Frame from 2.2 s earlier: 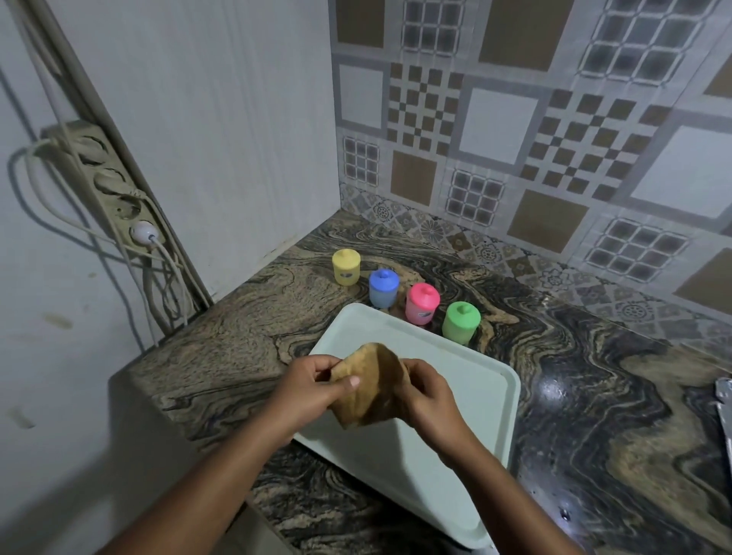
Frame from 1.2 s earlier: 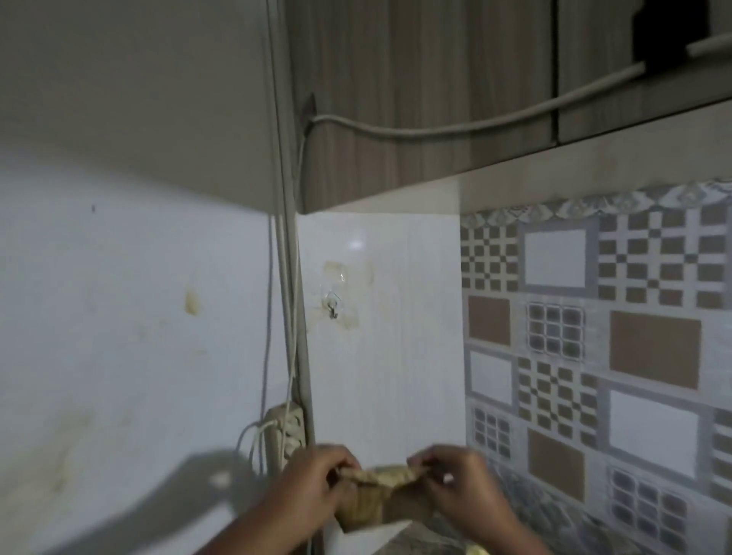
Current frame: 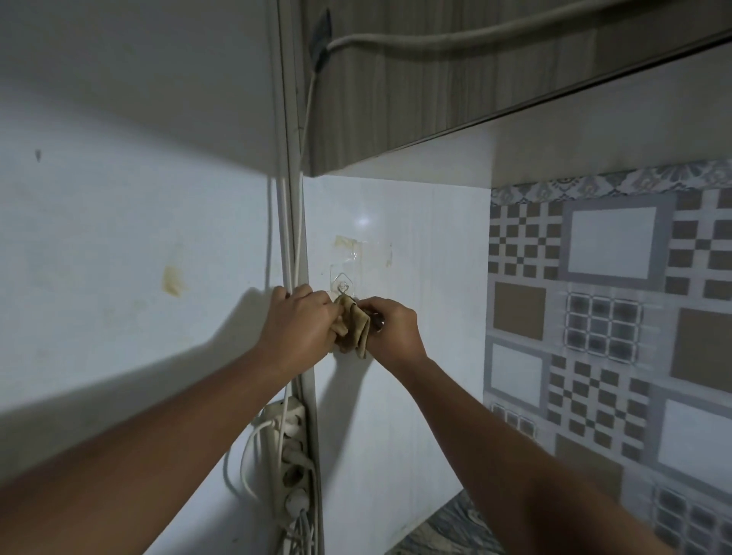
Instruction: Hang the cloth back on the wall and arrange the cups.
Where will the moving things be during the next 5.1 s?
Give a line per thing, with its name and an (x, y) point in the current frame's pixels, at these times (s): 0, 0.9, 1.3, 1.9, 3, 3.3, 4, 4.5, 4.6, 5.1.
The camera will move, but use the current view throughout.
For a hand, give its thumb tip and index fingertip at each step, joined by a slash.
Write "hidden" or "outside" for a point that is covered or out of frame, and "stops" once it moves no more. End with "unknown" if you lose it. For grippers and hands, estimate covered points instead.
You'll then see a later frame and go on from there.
left hand: (322, 337)/(327, 328) (480, 462)/(476, 417) outside outside outside outside outside outside outside outside
right hand: (358, 322)/(352, 313) (497, 447)/(501, 411) outside outside outside outside outside outside outside outside

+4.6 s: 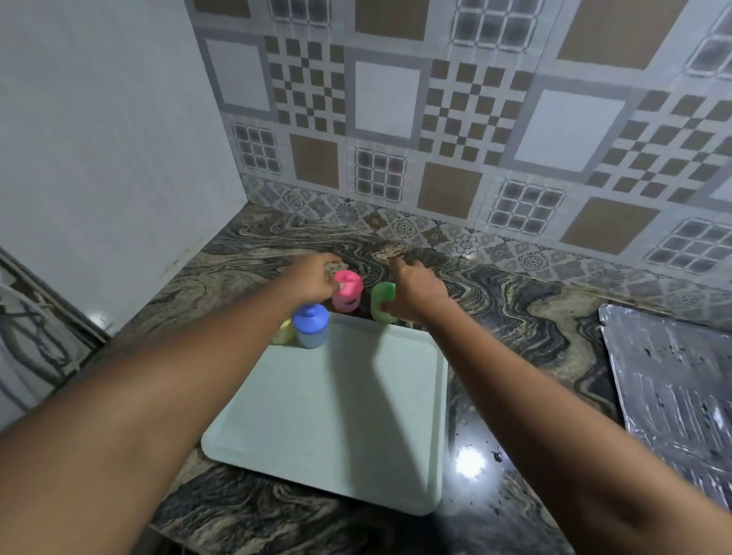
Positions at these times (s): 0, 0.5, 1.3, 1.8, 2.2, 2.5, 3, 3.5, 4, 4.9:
pink lidded cup: (347, 291) (348, 289) (352, 289) (361, 283) (360, 319) (360, 331) (355, 333) stops
green lidded cup: (383, 302) (382, 301) (380, 304) (385, 296) (384, 314) (381, 328) (386, 330) (425, 270) stops
pale green tray: (337, 406) (337, 406) (337, 406) (337, 406) (337, 406) (337, 406) (337, 406) (336, 407) (335, 405) (357, 321)
left hand: (338, 286)/(339, 262) (349, 291)/(346, 270) (357, 299)/(349, 278) (369, 291)/(363, 266) (372, 329)/(361, 307) (374, 343)/(360, 320) (362, 310)/(350, 277) (248, 356)/(231, 333) (235, 390)/(239, 363) (263, 296)/(283, 286)
right hand: (379, 306)/(397, 270) (379, 310)/(393, 276) (377, 310)/(389, 292) (384, 304)/(397, 279) (380, 339)/(399, 307) (381, 350)/(396, 317) (383, 344)/(404, 310) (428, 401)/(443, 371) (442, 427)/(431, 398) (450, 348)/(444, 323)

